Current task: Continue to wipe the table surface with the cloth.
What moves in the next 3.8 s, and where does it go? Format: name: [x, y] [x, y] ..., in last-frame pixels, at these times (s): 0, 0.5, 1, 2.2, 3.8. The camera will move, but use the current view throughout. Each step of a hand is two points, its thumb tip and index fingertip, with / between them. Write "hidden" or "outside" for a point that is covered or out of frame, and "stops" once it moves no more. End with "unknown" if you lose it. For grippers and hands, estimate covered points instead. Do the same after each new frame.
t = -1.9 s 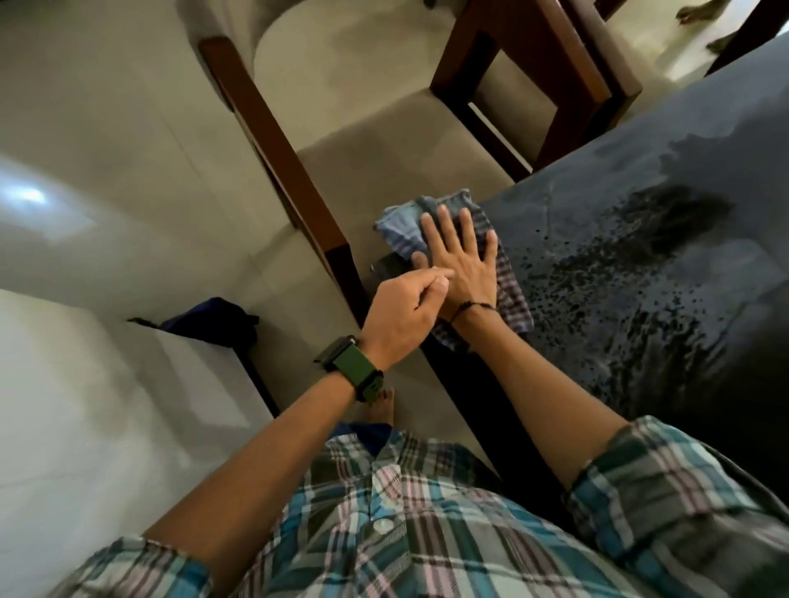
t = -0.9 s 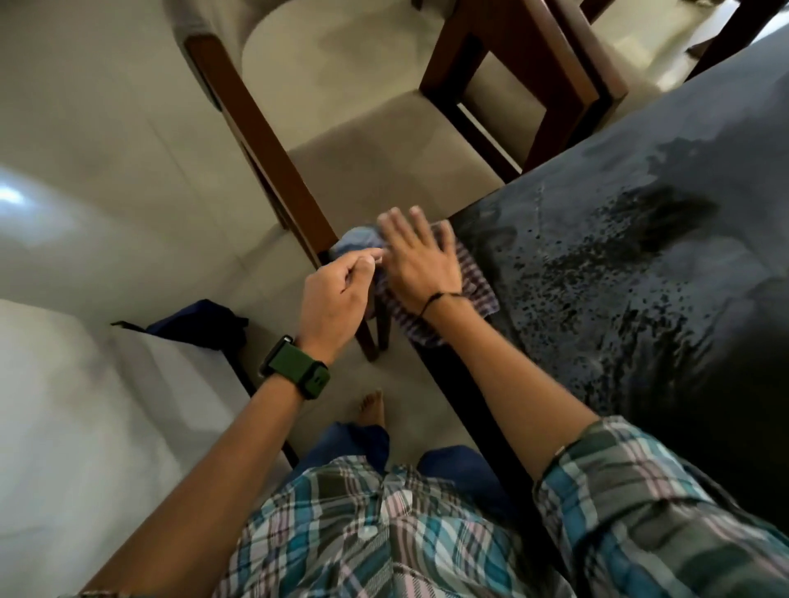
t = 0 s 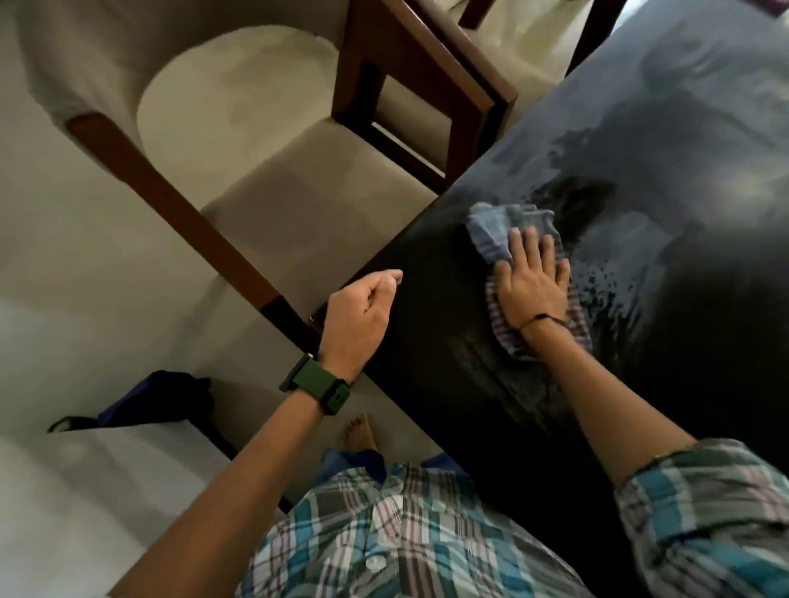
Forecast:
blue and maroon checkered cloth: [528, 274] [504, 306] [471, 365] [583, 377] [577, 234]
left hand: [387, 276]/[399, 266] [461, 270]/[471, 268] [509, 249]/[514, 251] [590, 289]/[594, 289] [618, 181]/[615, 189]
right hand: [502, 260]/[515, 231] [477, 301]/[481, 264] [446, 384]/[442, 339] [550, 372]/[548, 330] [560, 224]/[583, 207]

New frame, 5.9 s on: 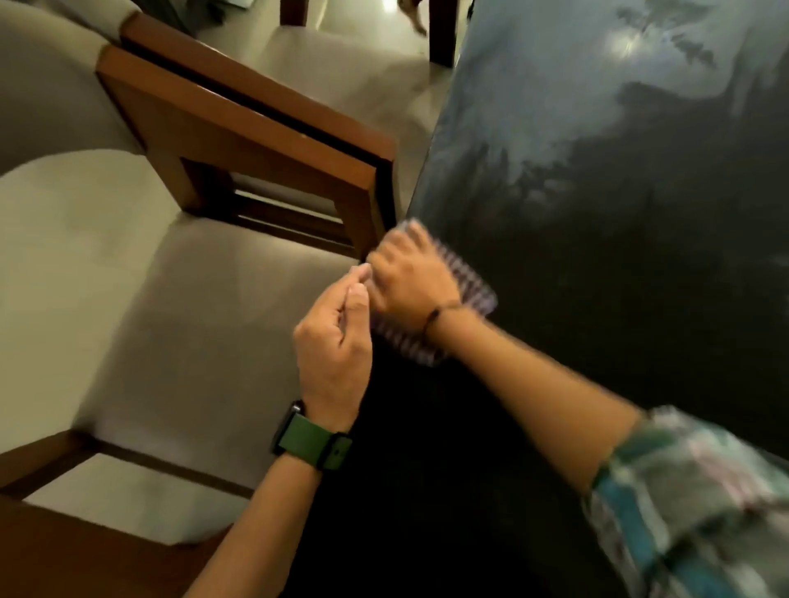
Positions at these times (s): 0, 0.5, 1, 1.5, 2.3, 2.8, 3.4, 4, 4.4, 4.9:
blue and maroon checkered cloth: [429, 293] [404, 370] [418, 225] [349, 497] [479, 183] [553, 157] [630, 198] [572, 176] [500, 239] [505, 202]
left hand: [353, 280]/[366, 258] [356, 254]/[366, 228] [326, 256]/[338, 237] [351, 235]/[361, 214] [451, 211]/[457, 194] [494, 185]/[491, 161] [506, 194]/[496, 160] [508, 194]/[498, 159] [501, 186]/[489, 153] [435, 162]/[450, 149]
right hand: [368, 268]/[391, 271] [325, 367]/[326, 326] [357, 212]/[389, 232] [273, 512]/[286, 498] [452, 171]/[461, 135] [535, 143]/[553, 108] [608, 184]/[623, 129] [543, 154]/[550, 112] [471, 229]/[463, 187] [467, 192]/[453, 151]

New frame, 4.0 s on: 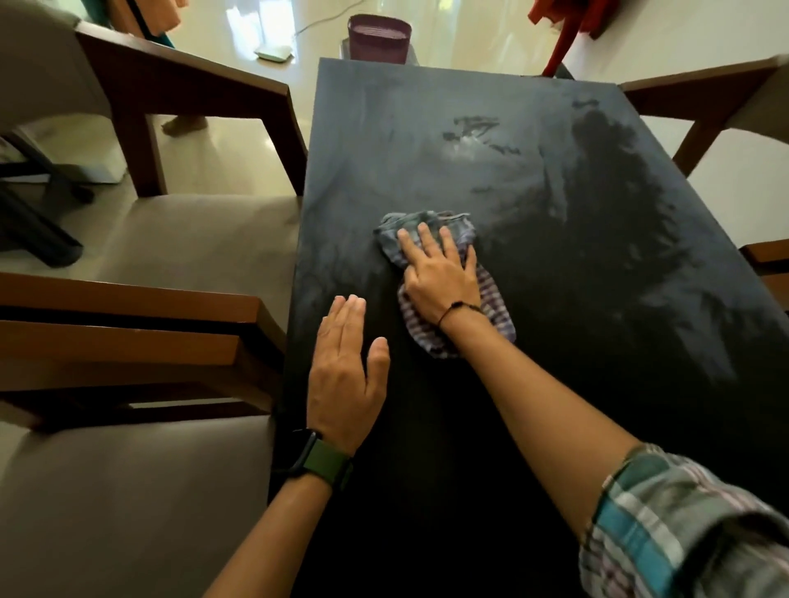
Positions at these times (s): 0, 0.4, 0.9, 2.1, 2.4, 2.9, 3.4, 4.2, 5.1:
blue and maroon checkered cloth: [444, 279] [391, 376] [386, 329] [359, 371] [353, 378] [361, 413] [400, 533] [625, 429] [705, 341]
left hand: [377, 334]/[358, 296] [363, 333]/[346, 294] [277, 335]/[299, 307] [164, 413]/[242, 364] [140, 449]/[224, 390] [137, 450]/[223, 393] [213, 499]/[279, 451] [478, 462]/[533, 443] [710, 403]/[737, 389]
right hand: [409, 268]/[402, 229] [353, 379]/[336, 329] [343, 331]/[315, 296] [306, 373]/[287, 330] [296, 381]/[284, 334] [300, 424]/[281, 376] [335, 552]/[309, 486] [595, 419]/[572, 365] [670, 328]/[657, 289]

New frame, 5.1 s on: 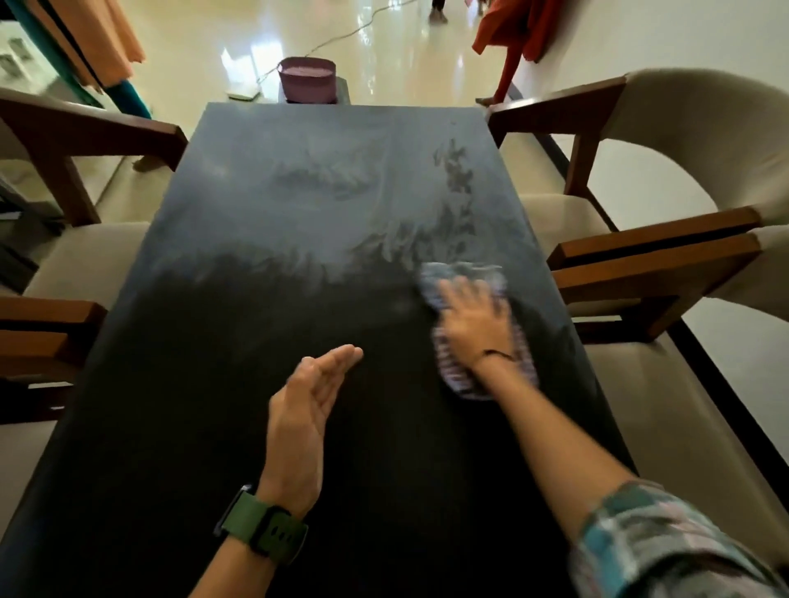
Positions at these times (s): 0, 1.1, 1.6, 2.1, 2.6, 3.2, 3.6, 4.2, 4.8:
blue and maroon checkered cloth: [477, 325] hidden [497, 512] outside outside outside [182, 520] outside outside
left hand: [311, 356]/[354, 347] [56, 526]/[133, 484] outside outside outside outside outside outside outside

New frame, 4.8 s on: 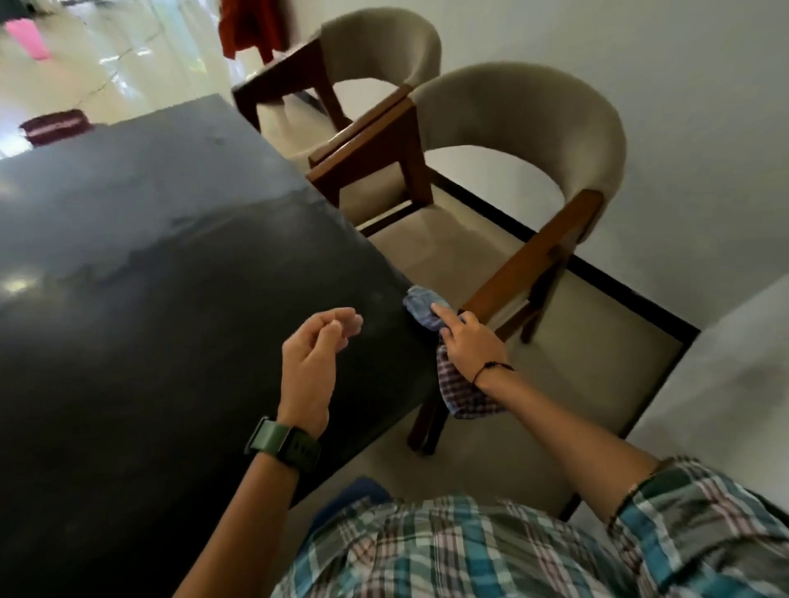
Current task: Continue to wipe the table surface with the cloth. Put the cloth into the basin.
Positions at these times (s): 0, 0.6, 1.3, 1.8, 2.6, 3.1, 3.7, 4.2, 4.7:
blue and maroon checkered cloth: [456, 351] [543, 287] [763, 144] [739, 59] [517, 1] outside outside outside [103, 21]
left hand: [337, 324]/[357, 312] [582, 268]/[564, 276] [757, 110]/[767, 110] [738, 42]/[723, 32] outside outside outside outside [105, 19]/[94, 26]
right hand: [442, 325]/[434, 302] [560, 256]/[565, 232] outside/[762, 128] [751, 54]/[758, 26] [520, 1]/outside outside outside outside [108, 19]/[96, 21]

